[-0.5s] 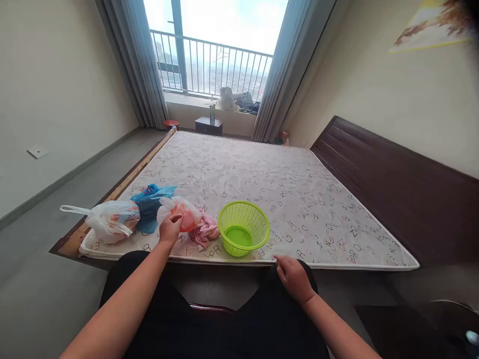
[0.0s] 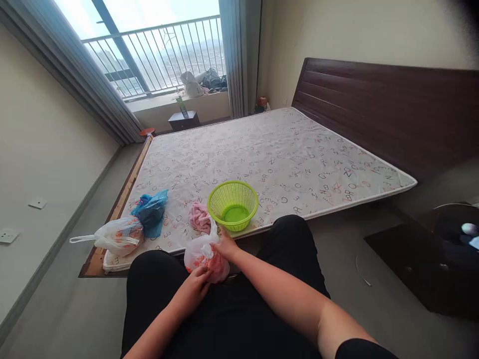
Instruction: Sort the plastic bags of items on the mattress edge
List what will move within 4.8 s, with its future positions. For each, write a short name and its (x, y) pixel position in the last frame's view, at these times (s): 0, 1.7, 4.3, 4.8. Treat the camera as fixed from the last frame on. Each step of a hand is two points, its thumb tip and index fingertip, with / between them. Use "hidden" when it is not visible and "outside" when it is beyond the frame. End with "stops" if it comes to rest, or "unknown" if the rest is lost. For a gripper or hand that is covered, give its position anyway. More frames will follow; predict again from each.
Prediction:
white plastic bag with orange logo: (206, 257) (209, 256) (198, 248) (201, 250)
left hand: (207, 280)/(217, 272) (196, 255)/(198, 252) unknown

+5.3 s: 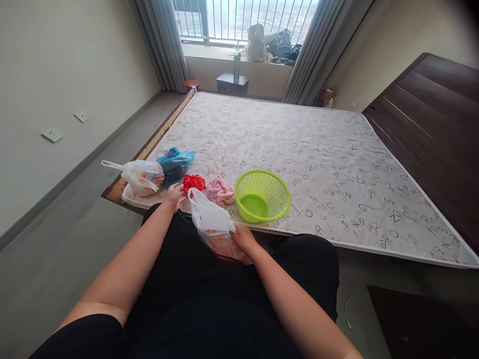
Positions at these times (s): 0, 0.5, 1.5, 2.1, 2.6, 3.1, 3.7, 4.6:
white plastic bag with orange logo: (216, 226) (219, 226) (193, 180) (198, 179) stops
filled white plastic bag with long handle: (143, 177) (143, 177) (143, 177) (143, 177) (142, 174) (166, 197) (209, 237) (223, 226)
left hand: (184, 184)/(183, 184) (199, 211)/(204, 202) (172, 175)/(170, 174) (177, 173)/(174, 172) (141, 177)/(135, 175) unknown
right hand: (228, 230)/(226, 229) (234, 220)/(231, 221) (230, 221)/(230, 219) (221, 226)/(220, 227) (220, 229)/(219, 232) (220, 231)/(219, 234) (220, 235)/(218, 227) (243, 229)/(242, 229)

